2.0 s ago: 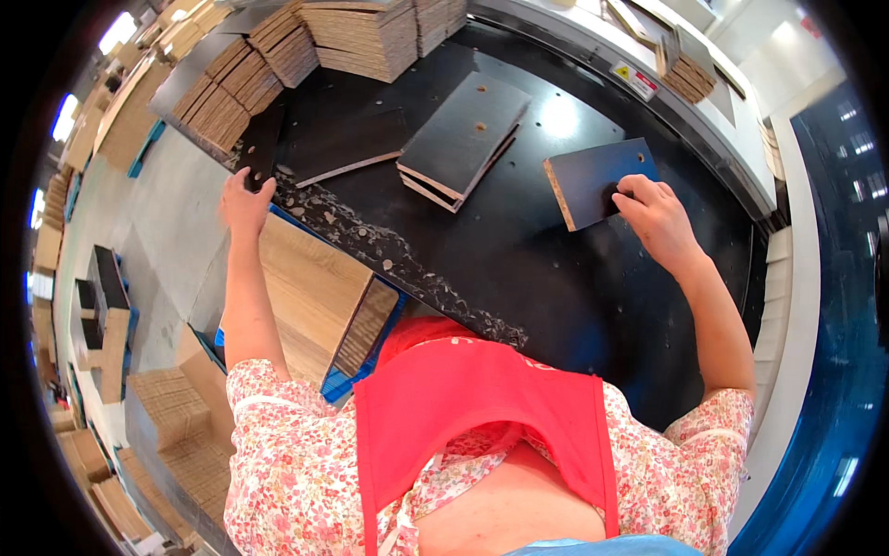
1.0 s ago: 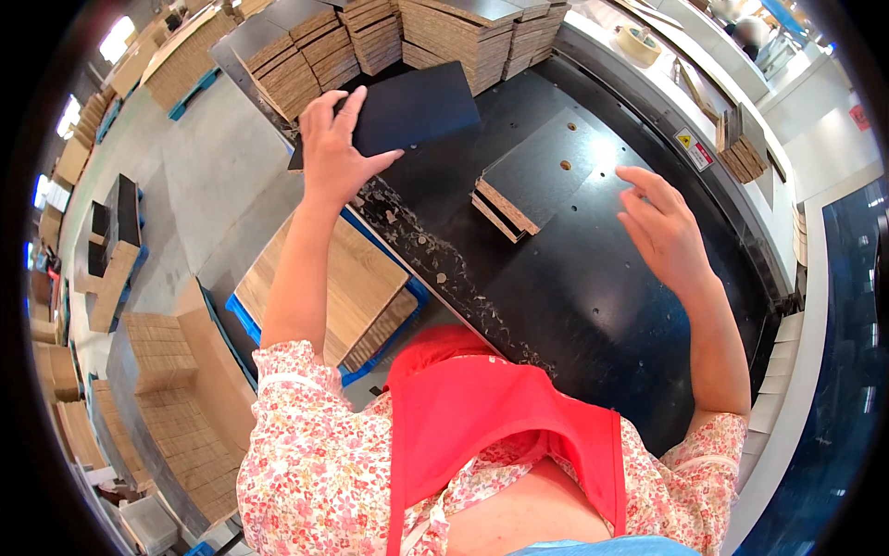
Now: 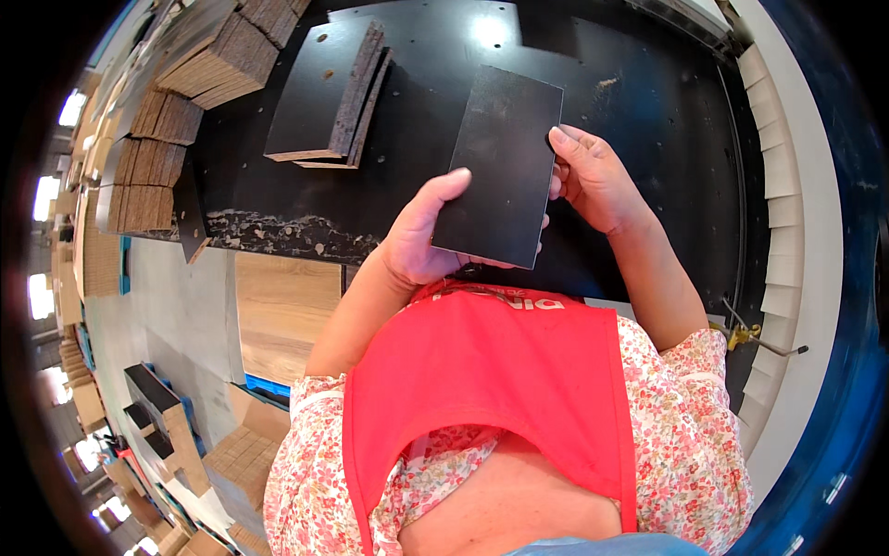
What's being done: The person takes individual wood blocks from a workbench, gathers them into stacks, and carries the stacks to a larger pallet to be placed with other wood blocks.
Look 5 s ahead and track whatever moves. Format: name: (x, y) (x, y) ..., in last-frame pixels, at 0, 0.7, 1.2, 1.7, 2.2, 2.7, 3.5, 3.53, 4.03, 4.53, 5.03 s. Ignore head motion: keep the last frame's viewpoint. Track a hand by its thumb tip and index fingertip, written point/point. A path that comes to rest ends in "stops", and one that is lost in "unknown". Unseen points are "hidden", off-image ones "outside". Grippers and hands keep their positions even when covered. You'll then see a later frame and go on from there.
stack of black drilled boards: (333, 106) (333, 106) (333, 106) (333, 106) (333, 106) (333, 106) (333, 106) (333, 106) (338, 90) (363, 86) (380, 92)
plain black board: (500, 167) (545, 54) (635, 66) (694, 55) (701, 50) (702, 52) (708, 51) (708, 51) hidden hidden hidden
left hand: (460, 161)/(527, 177) (567, 170)/(563, 103) (416, 192)/(408, 163) (416, 199)/(409, 174) (414, 198)/(410, 175) (415, 198)/(411, 177) (438, 187)/(420, 166) (430, 190)/(408, 171) (317, 124)/(318, 149) (363, 145)/(282, 117) (382, 158)/(286, 116)
right hand: (555, 128)/(534, 144) (555, 106)/(560, 91) (619, 107)/(620, 93) (685, 64)/(685, 69) (678, 49)/(701, 63) (671, 42)/(705, 62) (650, 38)/(671, 48) (636, 32)/(654, 39) outside/(369, 22) (422, 51)/(402, 13) (458, 9)/(427, 29)

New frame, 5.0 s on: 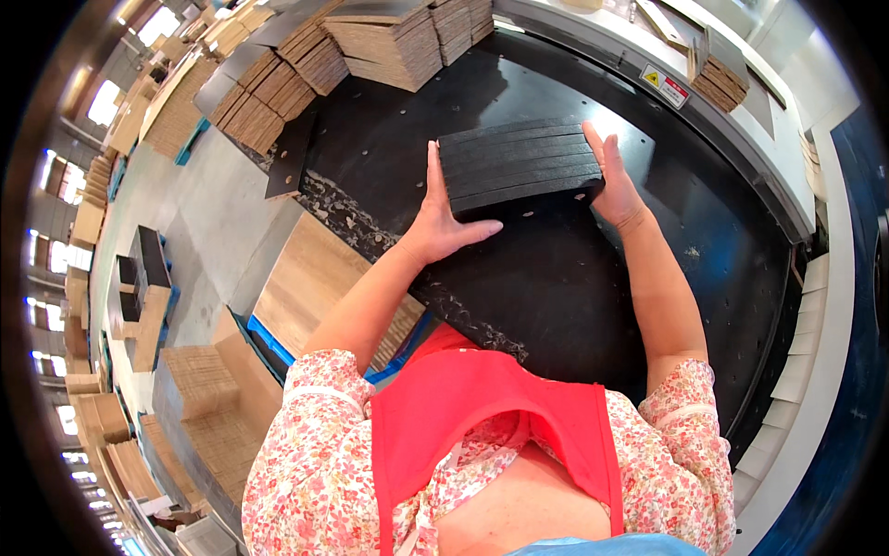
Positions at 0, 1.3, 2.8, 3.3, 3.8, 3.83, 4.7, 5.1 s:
stack of black drilled boards: (520, 170) (608, 149) (716, 166) (721, 208) (742, 228) (739, 233) (732, 236) (736, 249)
left hand: (489, 223)/(431, 138) (583, 194)/(554, 98) (710, 206)/(708, 159) (669, 202)/(667, 151) (702, 230)/(750, 195) (701, 227)/(751, 196) (708, 220)/(749, 190) (718, 232)/(758, 199)
right hand: (615, 132)/(578, 128) (610, 191)/(596, 116) (686, 208)/(740, 164) (714, 236)/(731, 181) (721, 312)/(754, 287) (715, 335)/(747, 312) (666, 422)/(681, 420) (664, 423)/(680, 421)

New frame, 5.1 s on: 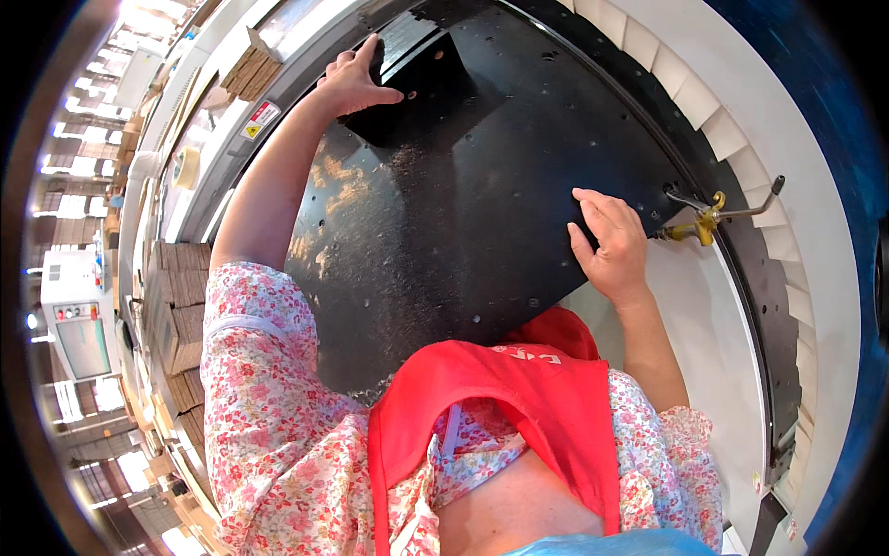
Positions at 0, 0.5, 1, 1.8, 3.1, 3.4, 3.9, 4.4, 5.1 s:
stack of black drilled boards: (406, 81) (358, 73) (226, 261) (291, 210) (353, 163) stops
yellow air blow gun: (706, 222) (706, 218) (552, 335) (642, 246) (492, 153) (465, 273) (406, 289) (476, 229) (512, 212)
left hand: (393, 95)/(373, 35) (354, 97)/(314, 50) (230, 273)/(193, 256) (293, 234)/(251, 194) (385, 177)/(335, 118) (383, 180)/(334, 122) (383, 181)/(331, 124) (383, 174)/(338, 117) (371, 181)/(335, 118)
right hand: (576, 226)/(582, 204) (679, 223)/(716, 210) (553, 338)/(548, 314) (641, 261)/(657, 253) (520, 158)/(546, 149) (496, 265)/(523, 252) (449, 282)/(469, 274) (504, 249)/(532, 237) (528, 220)/(561, 221)

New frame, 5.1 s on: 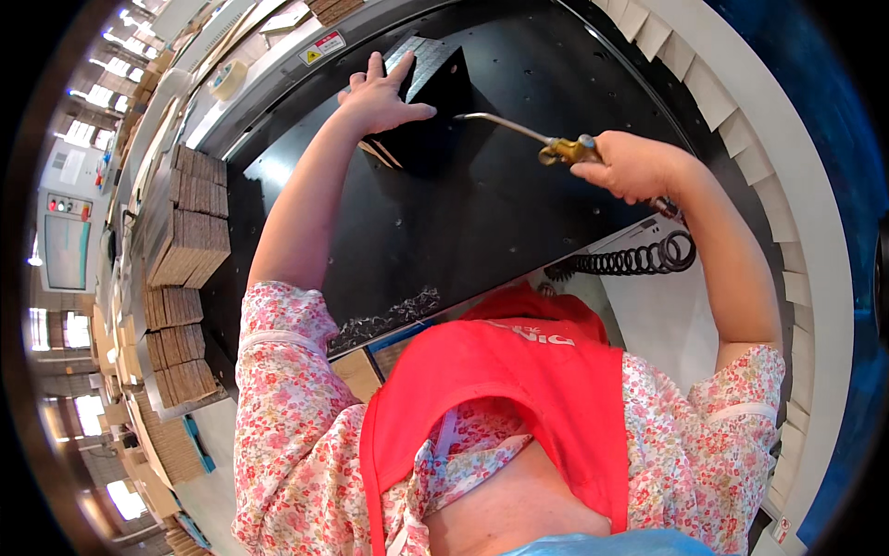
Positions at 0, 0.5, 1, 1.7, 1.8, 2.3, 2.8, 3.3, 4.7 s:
stack of black drilled boards: (414, 100) (420, 93) (395, 82) (415, 97) (414, 95) (428, 109) (425, 100) (459, 92) (351, 177)
yellow air blow gun: (569, 150) (726, 131) (716, 202) (718, 193) (718, 193) (718, 193) (718, 193) (718, 193) (731, 210)
left hand: (429, 115)/(409, 54) (422, 95)/(379, 49) (401, 89)/(348, 47) (446, 168)/(359, 109) (447, 169)/(359, 114) (456, 188)/(370, 124) (407, 174)/(337, 88) (432, 67)/(483, 52) (360, 212)/(317, 151)
right hand: (578, 165)/(604, 175) (705, 137)/(703, 154) (694, 229)/(713, 209) (432, 147)/(423, 71) (426, 144)/(420, 72) (439, 164)/(431, 103) (459, 185)/(443, 130) (527, 245)/(516, 212) (713, 202)/(701, 194)

